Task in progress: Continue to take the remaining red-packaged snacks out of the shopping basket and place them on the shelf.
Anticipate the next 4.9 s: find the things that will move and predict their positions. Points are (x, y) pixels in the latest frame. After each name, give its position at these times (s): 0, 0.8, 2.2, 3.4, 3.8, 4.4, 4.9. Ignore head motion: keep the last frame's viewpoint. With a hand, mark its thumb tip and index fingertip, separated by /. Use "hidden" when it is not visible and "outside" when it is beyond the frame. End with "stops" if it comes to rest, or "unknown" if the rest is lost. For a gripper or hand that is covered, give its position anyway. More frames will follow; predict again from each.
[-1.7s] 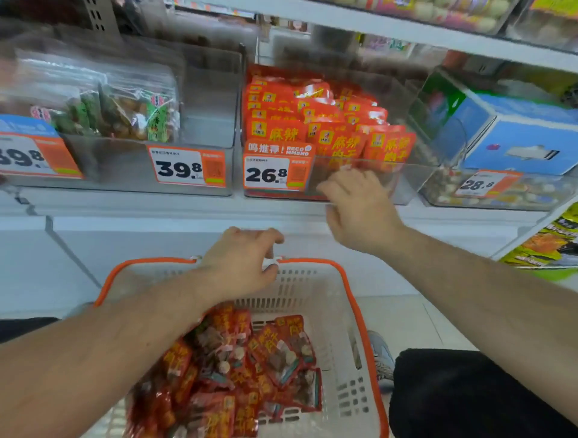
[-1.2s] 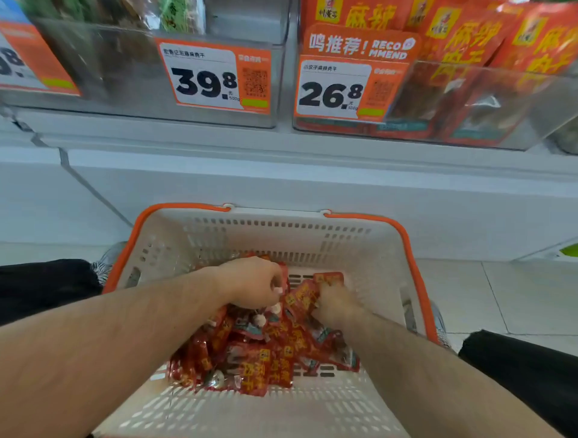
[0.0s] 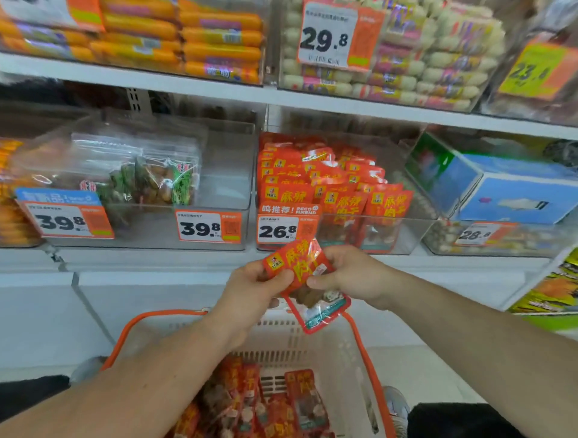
red snack packet: (307, 284) (438, 169) (388, 215) (379, 217) stops
left hand: (291, 273)/(291, 268) (310, 220)/(257, 169) (302, 222)/(256, 175) (309, 150)/(274, 136) (309, 154)/(273, 138) (307, 157)/(272, 137) (308, 158)/(274, 143)
right hand: (308, 286)/(303, 280) (444, 157)/(441, 158) (404, 209)/(401, 211) (398, 147)/(365, 193) (393, 140)/(363, 176) (391, 150)/(359, 182) (402, 155)/(366, 198)

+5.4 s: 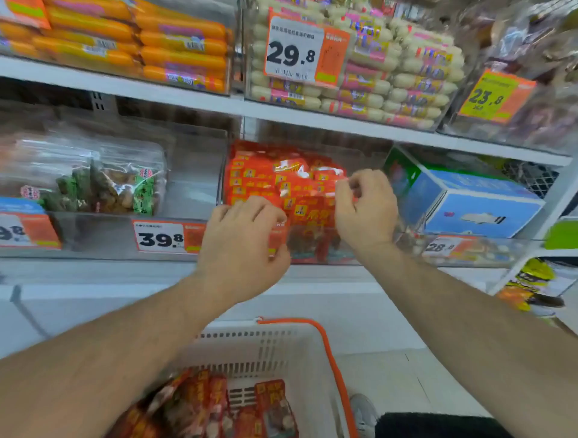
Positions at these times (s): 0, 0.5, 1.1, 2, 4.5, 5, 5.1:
red snack packet: (275, 408) (275, 408) (256, 395) (255, 406) hidden hidden hidden
left hand: (285, 244)/(282, 221) (228, 382)/(212, 395) (210, 405)/(206, 395) (213, 408)/(209, 405) (298, 233)/(264, 166) stops
right hand: (346, 175)/(347, 188) (255, 381)/(256, 380) (244, 425)/(270, 408) (270, 422)/(267, 426) unknown

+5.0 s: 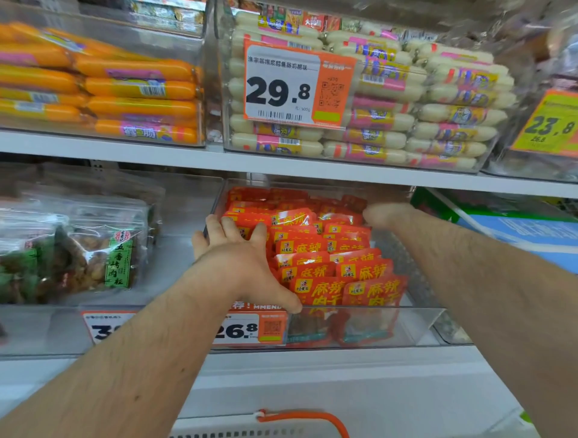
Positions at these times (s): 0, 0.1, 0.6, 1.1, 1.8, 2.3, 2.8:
left hand: (301, 308)/(262, 217) (301, 307)/(262, 217) (312, 288)/(268, 210) outside/(244, 416) outside outside outside

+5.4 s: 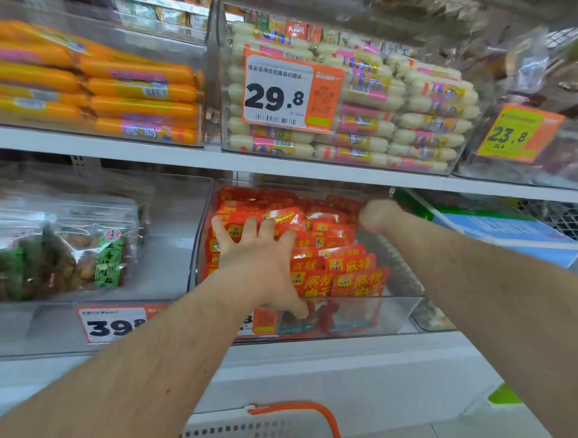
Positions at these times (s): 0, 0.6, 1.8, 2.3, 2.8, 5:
red snack packet: outside outside outside outside (325, 340) (344, 206)
left hand: (310, 307)/(294, 226) (270, 421)/(265, 375) outside outside (320, 357)/(322, 333) (311, 309)/(284, 225)
right hand: (358, 207)/(356, 213) (272, 367)/(268, 369) outside (275, 381)/(295, 406) (317, 311)/(336, 312) (346, 205)/(362, 204)

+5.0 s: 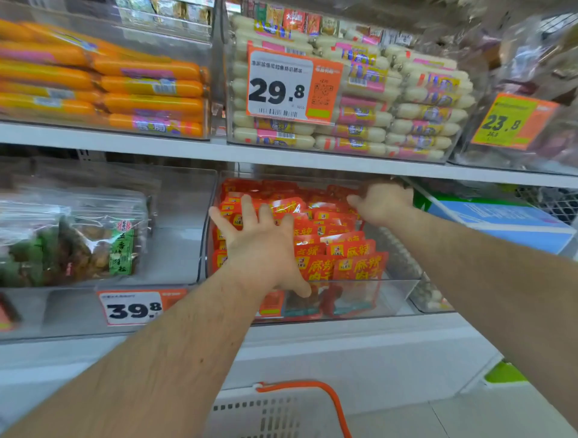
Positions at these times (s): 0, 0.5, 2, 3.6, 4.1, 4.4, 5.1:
red snack packet: hidden hidden outside (369, 189) (361, 200) (356, 205) (358, 234)
left hand: (314, 292)/(287, 214) (283, 403)/(276, 381) outside (298, 280)/(242, 213) (298, 280)/(242, 214) (296, 278)/(243, 213) (249, 358)/(250, 342)
right hand: (346, 194)/(361, 193) (281, 349)/(286, 359) (281, 432)/outside (380, 190)/(390, 191) unknown

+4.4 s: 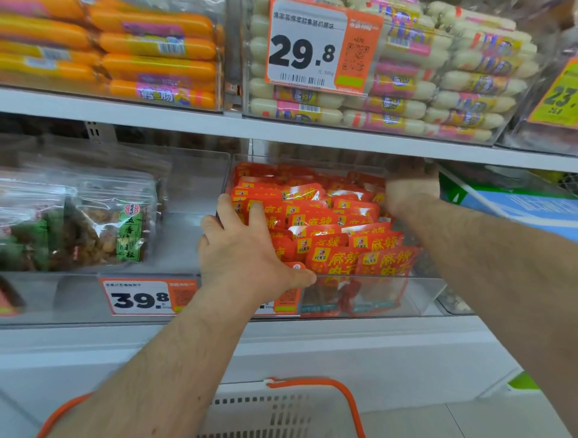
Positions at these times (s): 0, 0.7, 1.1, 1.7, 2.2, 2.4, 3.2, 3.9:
red snack packet: (379, 194) (393, 224) hidden hidden hidden hidden hidden hidden
red snack packet: hidden outside outside outside outside (246, 424) (442, 208) (404, 190)
left hand: (315, 271)/(257, 198) (262, 358)/(263, 340) outside/(192, 435) outside outside (245, 428)/(250, 413) (311, 277)/(259, 188) (311, 278)/(248, 197)
right hand: (368, 193)/(384, 171) (278, 311)/(283, 315) outside outside outside (271, 415)/(271, 410) (454, 216)/(487, 223) (418, 186)/(433, 178)

